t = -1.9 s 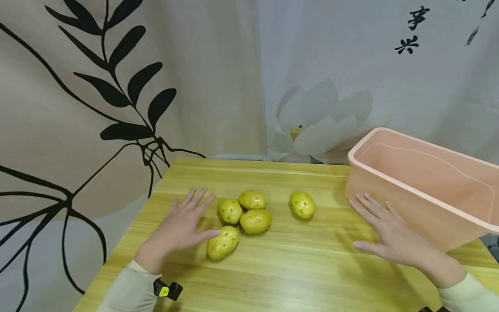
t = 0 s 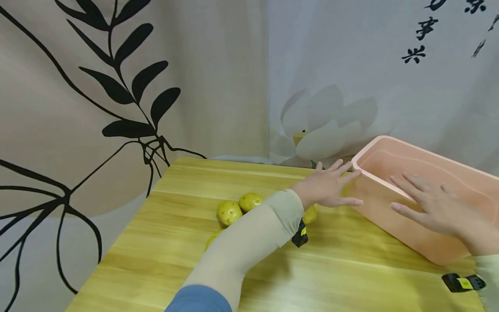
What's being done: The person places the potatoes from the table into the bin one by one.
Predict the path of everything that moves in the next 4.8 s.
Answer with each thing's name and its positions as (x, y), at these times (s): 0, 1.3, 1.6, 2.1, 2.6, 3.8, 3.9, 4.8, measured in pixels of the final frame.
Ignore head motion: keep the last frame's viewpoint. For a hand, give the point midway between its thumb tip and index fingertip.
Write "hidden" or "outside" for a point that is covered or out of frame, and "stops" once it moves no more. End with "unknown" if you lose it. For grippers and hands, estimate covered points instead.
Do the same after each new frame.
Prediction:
pink plastic bin: (425, 196) (423, 205) (420, 205) (407, 206) (383, 211) (374, 216) (375, 217) (362, 217)
left hand: (358, 186) (346, 167) (342, 163) (330, 158) (324, 154) (325, 203) (327, 210) (315, 221)
right hand: (387, 190) (362, 199) (360, 203) (346, 216) (329, 230) (383, 168) (383, 165) (369, 161)

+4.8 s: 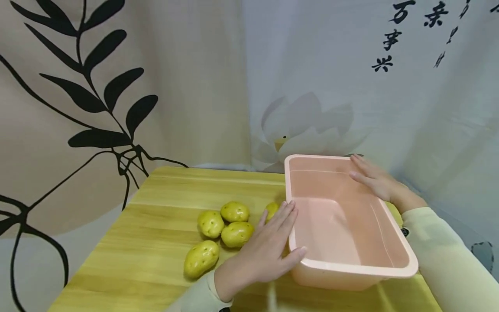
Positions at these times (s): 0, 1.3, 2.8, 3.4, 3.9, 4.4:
pink plastic bin: (342, 219) (307, 211) (309, 221) (315, 222) hidden hidden
left hand: (296, 226) (262, 220) (257, 215) (263, 222) unknown

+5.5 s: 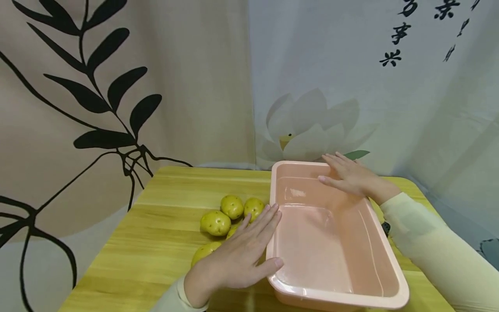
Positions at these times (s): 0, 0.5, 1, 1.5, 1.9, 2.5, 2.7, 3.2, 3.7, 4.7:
left hand: (276, 236) (277, 235) (273, 230) (252, 222) (230, 226) (214, 238) (212, 244) (218, 252) (224, 252) (224, 251)

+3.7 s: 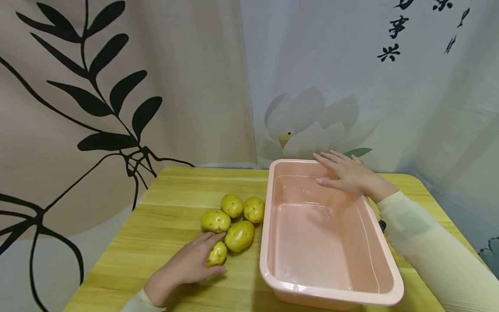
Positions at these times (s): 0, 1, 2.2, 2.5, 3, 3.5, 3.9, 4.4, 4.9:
oblong yellow potato: (214, 256) (215, 254) (209, 248) (208, 248) (205, 250) (203, 245) (207, 235) (224, 219) (242, 207)
left hand: (222, 250) (222, 249) (217, 245) (217, 245) (213, 243) (212, 237) (216, 224) (234, 214) (254, 202)

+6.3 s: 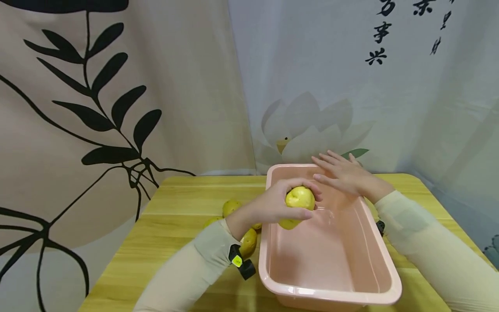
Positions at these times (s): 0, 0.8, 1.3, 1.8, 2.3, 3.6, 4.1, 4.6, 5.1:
oblong yellow potato: (297, 206) (315, 220) (311, 230) (308, 240) (303, 247) (326, 274) stops
left hand: (312, 204) (330, 225) (327, 237) (324, 245) (320, 254) (315, 257) (319, 252) (323, 245) (326, 234)

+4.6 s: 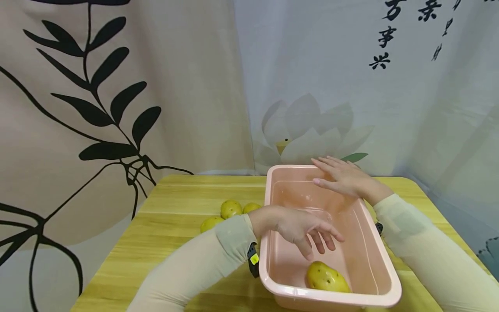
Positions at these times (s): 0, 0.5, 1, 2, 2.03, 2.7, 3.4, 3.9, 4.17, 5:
left hand: (322, 249) (326, 238) (326, 225) (288, 192) (286, 192) (252, 188) (241, 194) (239, 202) (239, 205) (243, 226)

